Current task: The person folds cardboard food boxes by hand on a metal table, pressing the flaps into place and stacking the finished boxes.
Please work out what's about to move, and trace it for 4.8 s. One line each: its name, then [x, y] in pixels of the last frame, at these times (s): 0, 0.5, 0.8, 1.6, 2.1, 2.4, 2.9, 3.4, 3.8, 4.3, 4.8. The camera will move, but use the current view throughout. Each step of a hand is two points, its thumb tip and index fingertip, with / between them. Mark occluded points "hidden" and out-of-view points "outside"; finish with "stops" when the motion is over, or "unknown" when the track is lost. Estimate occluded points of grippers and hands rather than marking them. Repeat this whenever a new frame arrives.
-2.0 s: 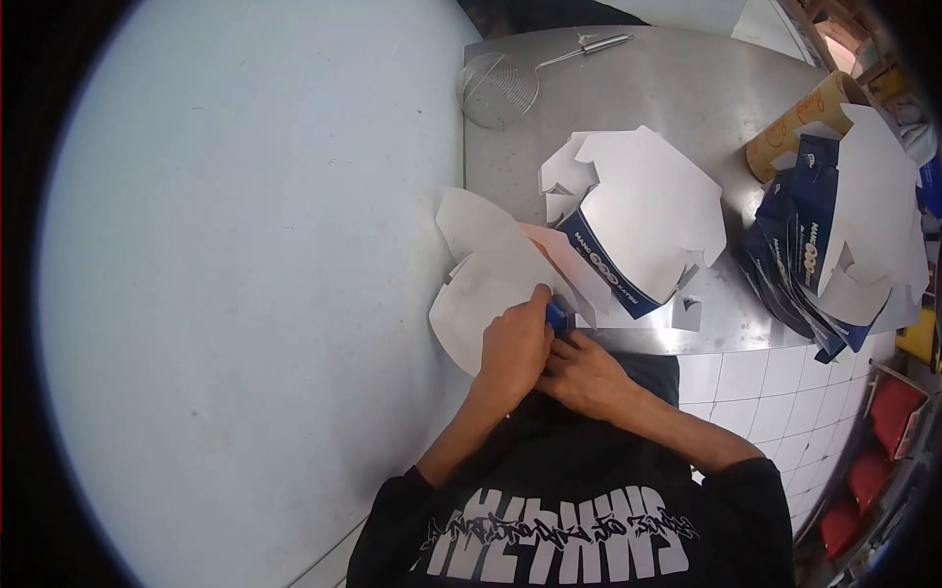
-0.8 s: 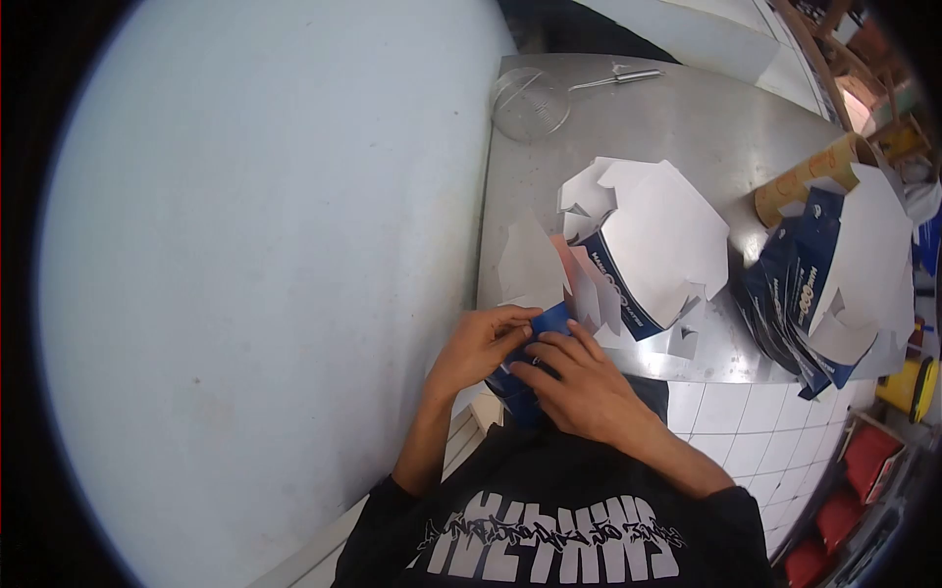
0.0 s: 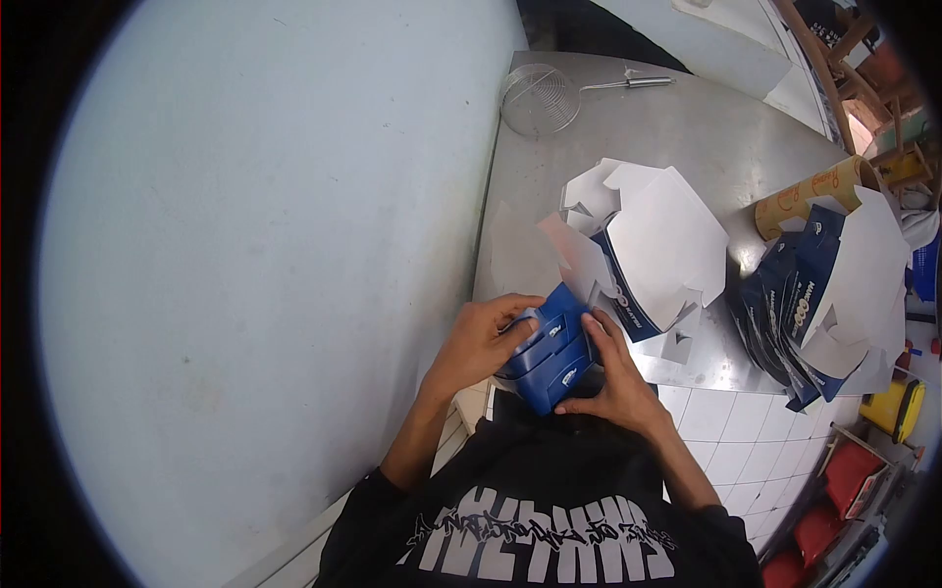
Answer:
stack of nested blue and white cardboard food boxes: [556, 331] [551, 316] [539, 310] [535, 309] [554, 315] [533, 314] [526, 318] [520, 325] [559, 309] [639, 262] [594, 271]
left hand: [536, 324]/[541, 302] [545, 319]/[548, 299] [541, 318]/[545, 299] [570, 342]/[573, 320] [530, 366]/[517, 335] [558, 393]/[544, 356] [532, 384]/[516, 347] [427, 367]/[444, 358] [475, 375]/[459, 335] [538, 344]/[516, 270] [484, 277]/[535, 268]
right hand: [563, 400]/[587, 310] [545, 396]/[572, 311] [543, 395]/[552, 332] [561, 415]/[563, 359] [567, 408]/[596, 340] [567, 390]/[579, 336] [585, 345]/[595, 316] [538, 401]/[566, 317] [667, 442]/[685, 318] [747, 295]/[746, 246] [686, 351]/[701, 289]

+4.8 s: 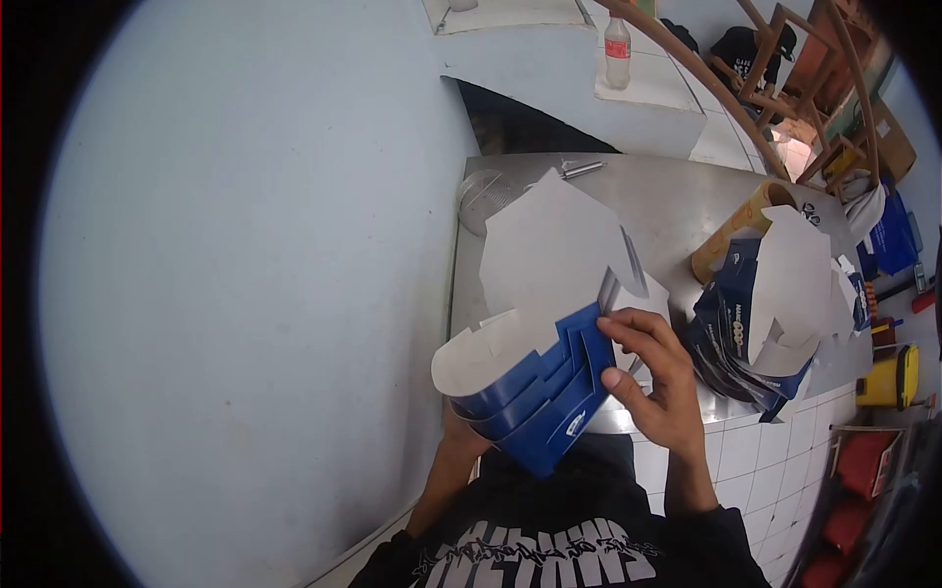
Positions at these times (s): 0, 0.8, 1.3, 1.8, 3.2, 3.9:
stack of nested blue and white cardboard food boxes: [537, 335] [540, 312] [525, 295] [526, 291] [529, 285] [532, 297]
left hand: [456, 355]/[496, 344] [441, 359]/[474, 336] [425, 415]/[448, 334] [510, 387]/[473, 348] [526, 357]/[435, 327] [554, 380]/[455, 320]
right hand: [603, 370]/[603, 325] [580, 370]/[595, 321] [561, 373]/[588, 339] [547, 387]/[565, 360] [539, 382]/[534, 362] [558, 391]/[556, 361]

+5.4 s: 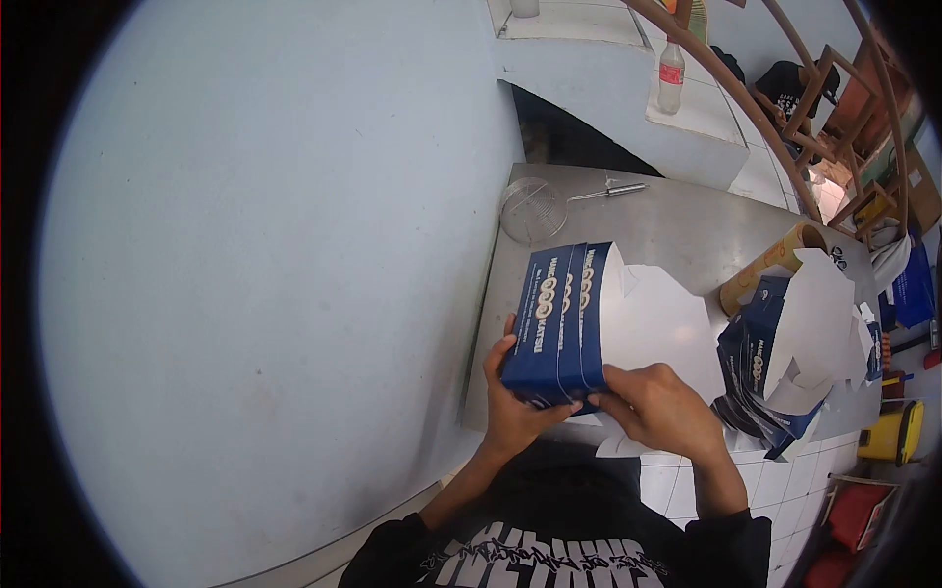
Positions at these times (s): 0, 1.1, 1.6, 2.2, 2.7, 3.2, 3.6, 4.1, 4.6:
stack of nested blue and white cardboard food boxes: [586, 326] [610, 391] [609, 413] [614, 424] [603, 418] [614, 428] [618, 427] [603, 418] [597, 418]
left hand: [579, 405]/[513, 335] [569, 474]/[545, 422] [521, 464]/[532, 416] [518, 452]/[545, 424] [490, 456]/[519, 430] [503, 461]/[534, 433] [515, 448]/[544, 418] [520, 444]/[546, 410] [520, 444]/[543, 411]
right hand: [594, 407]/[604, 392] [585, 460]/[600, 456] [654, 359]/[630, 372] [655, 386]/[638, 397] [669, 392]/[688, 353] [638, 408]/[654, 371] [642, 400]/[661, 365] [656, 385]/[679, 341] [672, 384]/[687, 373]

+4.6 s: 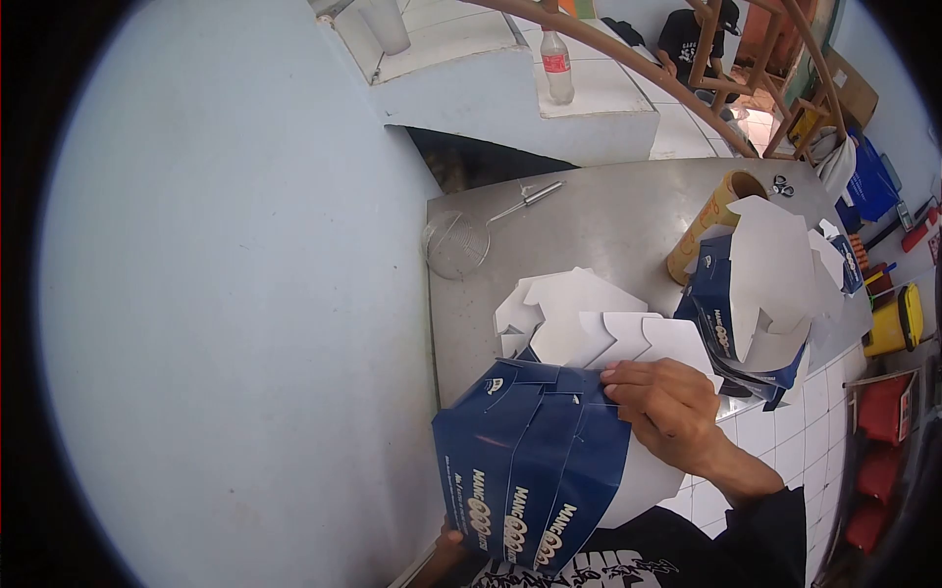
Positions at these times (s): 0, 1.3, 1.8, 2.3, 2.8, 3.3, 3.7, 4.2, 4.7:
stack of nested blue and white cardboard food boxes: [552, 448] [494, 373] [474, 353] [486, 342] [484, 343] [502, 332] [524, 397] [502, 392] [502, 415]
left hand: [492, 487]/[510, 445] [491, 433]/[422, 408] [471, 419]/[424, 419] [469, 422]/[436, 410] [468, 425]/[434, 411] [419, 436]/[427, 413] [420, 399]/[444, 383] [453, 429]/[464, 418] [452, 444]/[462, 435]
right hand: [611, 405]/[619, 395] [542, 438]/[528, 401] [497, 434]/[532, 377] [505, 407]/[513, 387] [505, 418]/[515, 385] [550, 405]/[540, 372] [604, 433]/[580, 382] [564, 400]/[561, 380] [564, 418]/[561, 393]

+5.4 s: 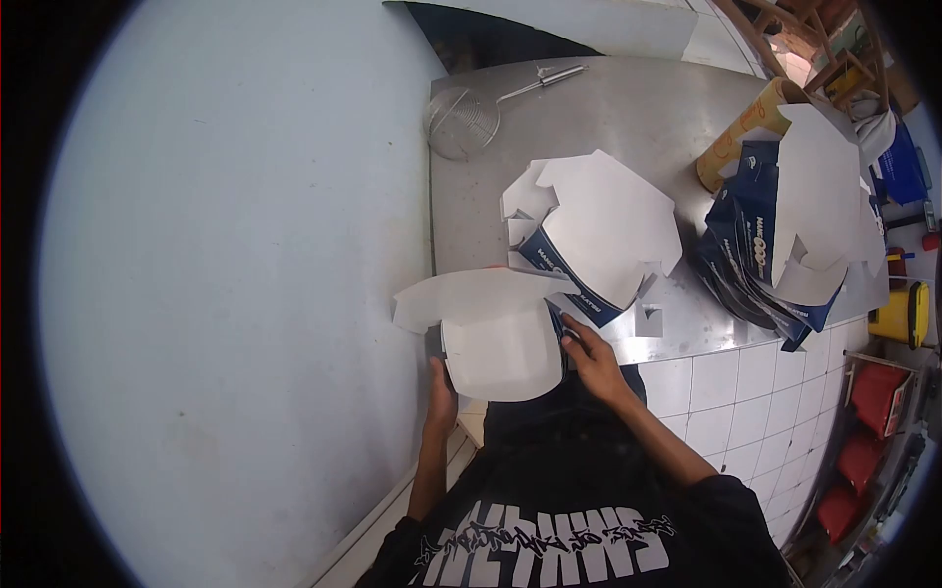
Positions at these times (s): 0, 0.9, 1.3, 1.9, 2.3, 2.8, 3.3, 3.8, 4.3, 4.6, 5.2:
stack of nested blue and white cardboard food boxes: [497, 331] [500, 344] [504, 335] [521, 324] [513, 292] [512, 286] [518, 272] [506, 257] [573, 77] [605, 48] [606, 50]
left hand: [431, 355]/[460, 346] [462, 365]/[454, 345] [457, 369]/[457, 350] [473, 350]/[468, 325] [476, 327]/[465, 296] [485, 312]/[467, 285] [483, 296]/[468, 276] [470, 302]/[452, 283] [518, 119]/[496, 93] [564, 71]/[551, 57] [579, 63]/[557, 55]
right hand: [565, 338]/[564, 315] [564, 331]/[563, 324] [573, 328]/[570, 313] [559, 357]/[590, 281] [571, 319]/[599, 247] [559, 311]/[598, 222] [584, 280]/[597, 209] [561, 351]/[613, 202] [644, 113]/[638, 102] [654, 79]/[676, 71] [657, 72]/[658, 66]

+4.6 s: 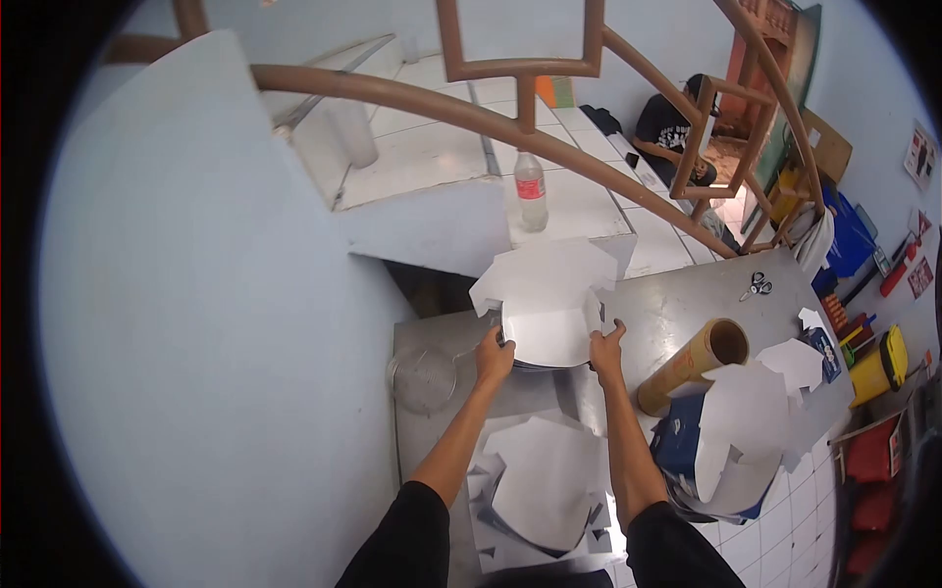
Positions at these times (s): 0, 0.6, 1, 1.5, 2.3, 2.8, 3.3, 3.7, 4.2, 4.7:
stack of nested blue and white cardboard food boxes: [549, 309] [551, 302] [504, 343] outside [484, 584] [485, 583] [488, 582] [487, 580] [481, 574] [481, 571]
left hand: [512, 342]/[500, 322] [527, 324]/[507, 311] [478, 428]/[413, 376] outside/[349, 587] outside outside outside outside outside outside
right hand: [595, 332]/[616, 313] [598, 317]/[600, 306] [574, 373]/[575, 343] outside outside outside outside outside/[521, 586] outside/[520, 584] outside/[525, 581]

